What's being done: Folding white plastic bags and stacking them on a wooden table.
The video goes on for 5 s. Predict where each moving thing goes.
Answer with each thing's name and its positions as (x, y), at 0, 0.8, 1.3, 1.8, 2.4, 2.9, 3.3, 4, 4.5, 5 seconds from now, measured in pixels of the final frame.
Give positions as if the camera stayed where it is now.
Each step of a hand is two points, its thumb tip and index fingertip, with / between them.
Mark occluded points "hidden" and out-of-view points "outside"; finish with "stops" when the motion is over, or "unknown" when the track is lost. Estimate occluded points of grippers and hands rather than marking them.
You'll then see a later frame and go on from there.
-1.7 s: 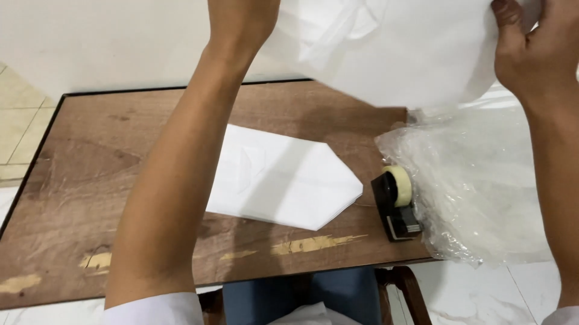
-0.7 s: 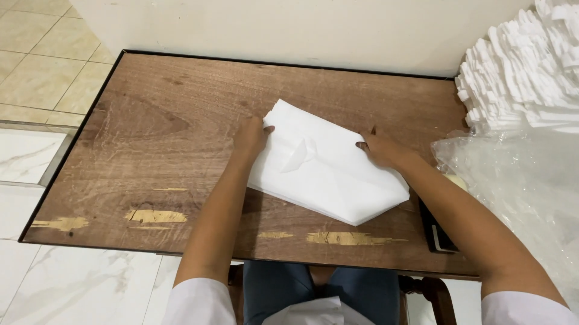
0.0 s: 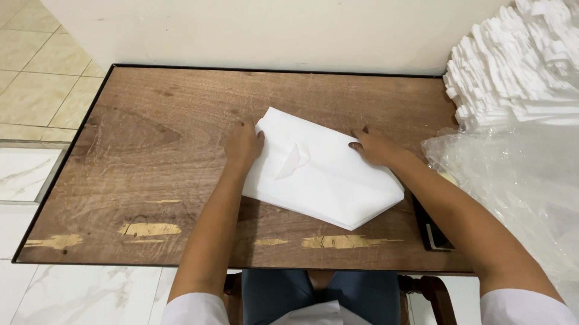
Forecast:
stack of white bags with handles: hidden hidden hidden hidden outside outside outside (316, 165) (310, 168) (315, 177)
left hand: (261, 132)/(251, 129) (533, 96)/(539, 84) outside outside outside outside outside (249, 125)/(247, 118) (254, 145)/(247, 138) (251, 157)/(247, 154)
right hand: (352, 144)/(354, 135) (552, 114)/(551, 99) outside outside outside outside outside (344, 132)/(351, 124) (339, 142)/(349, 131) (340, 148)/(348, 138)

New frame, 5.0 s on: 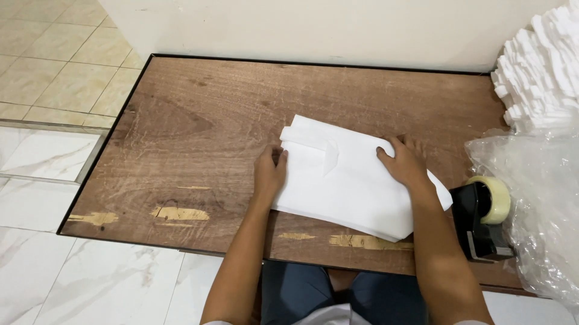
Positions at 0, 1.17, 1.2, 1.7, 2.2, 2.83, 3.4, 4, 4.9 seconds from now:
left hand: (285, 153)/(280, 150) (297, 161)/(296, 149) (299, 161)/(299, 149) (334, 177)/(338, 166) (314, 161)/(318, 143) (284, 183)/(288, 172) (261, 131)/(262, 129) (360, 174)/(364, 162) (300, 196)/(300, 165)
right hand: (377, 148)/(385, 139) (353, 163)/(349, 172) (353, 161)/(350, 172) (382, 145)/(347, 133) (388, 147)/(381, 147) (398, 143)/(385, 124) (396, 143)/(384, 125) (411, 145)/(376, 127) (403, 135)/(385, 123)

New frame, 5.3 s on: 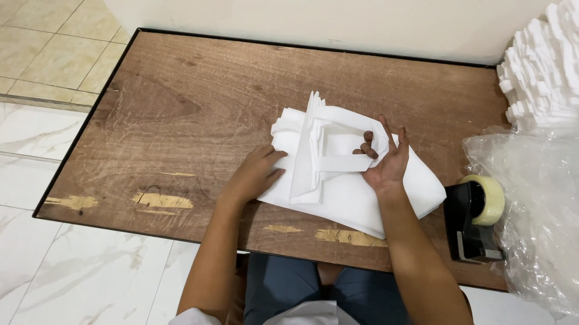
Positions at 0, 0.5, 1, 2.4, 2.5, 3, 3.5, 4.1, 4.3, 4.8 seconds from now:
left hand: (282, 173)/(286, 155) (261, 133)/(256, 122) (353, 170)/(361, 143) (283, 193)/(290, 161) (275, 183)/(285, 157) (273, 132)/(270, 119) (356, 178)/(352, 171) (284, 185)/(292, 161) (286, 186)/(290, 172) (268, 157)/(268, 154)
right hand: (403, 129)/(381, 116) (402, 129)/(380, 117) (397, 129)/(371, 114) (388, 140)/(387, 140) (388, 140)/(387, 141) (378, 136)/(371, 132) (363, 154)/(365, 118) (382, 147)/(378, 116) stops

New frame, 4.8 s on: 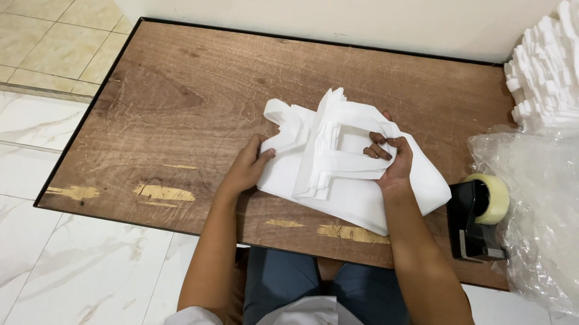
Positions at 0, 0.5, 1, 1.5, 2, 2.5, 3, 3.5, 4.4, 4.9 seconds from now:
stack of white bags with handles: (353, 173) (354, 173) (353, 170) (354, 172) (353, 173) (352, 174) (356, 172) (359, 172) (343, 166) (341, 169)
left hand: (273, 151)/(272, 147) (267, 127)/(263, 113) (361, 163)/(371, 142) (370, 174)/(375, 155) (294, 184)/(297, 157) (264, 135)/(265, 148) (294, 142)/(294, 131) (342, 181)/(345, 140) (262, 142)/(241, 115) (279, 148)/(244, 110)
right hand: (390, 143)/(387, 112) (382, 143)/(380, 112) (377, 141)/(372, 114) (371, 142)/(371, 118) (392, 137)/(387, 137) (392, 139)/(388, 136) (383, 139)/(376, 129) (370, 137)/(367, 109) (400, 159)/(418, 140) (389, 161)/(405, 142)

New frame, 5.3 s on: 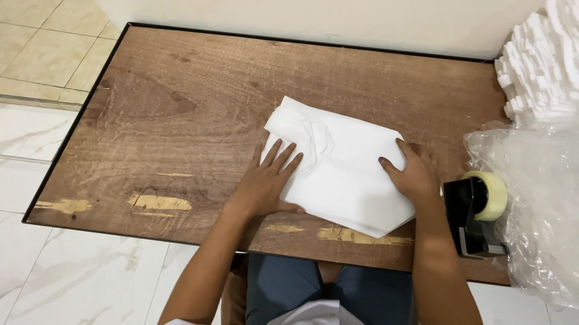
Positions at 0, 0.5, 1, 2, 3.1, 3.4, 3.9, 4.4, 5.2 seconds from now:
stack of white bags with handles: (344, 169) (342, 166) (337, 140) (346, 106) stops
left hand: (300, 212)/(301, 158) (300, 212)/(301, 160) (311, 185)/(301, 138) (313, 151)/(301, 99) (300, 122)/(264, 79) (316, 135)/(298, 114) (433, 131)/(432, 114) outside outside
right hand: (382, 159)/(398, 141) (385, 156)/(396, 136) (377, 124)/(388, 105) (351, 133)/(363, 114) (355, 131)/(368, 113) (357, 128)/(367, 112) (430, 125)/(440, 98) outside outside

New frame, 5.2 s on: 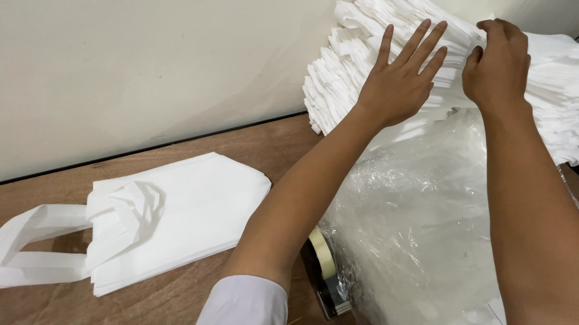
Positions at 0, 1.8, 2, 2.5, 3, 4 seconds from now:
small bunch of white bags: hidden (236, 103) (203, 191) (172, 253) (229, 189) (203, 225)
left hand: (428, 74)/(443, 48) (100, 103)/(88, 82) (128, 207)/(124, 185) (118, 248)/(133, 228) (134, 180)/(128, 169) (188, 276)/(182, 252)
right hand: (480, 51)/(480, 26) (369, 36)/(363, 16) (281, 83)/(271, 63) (248, 184)/(235, 152) (259, 220)/(268, 222) outside/(237, 296)

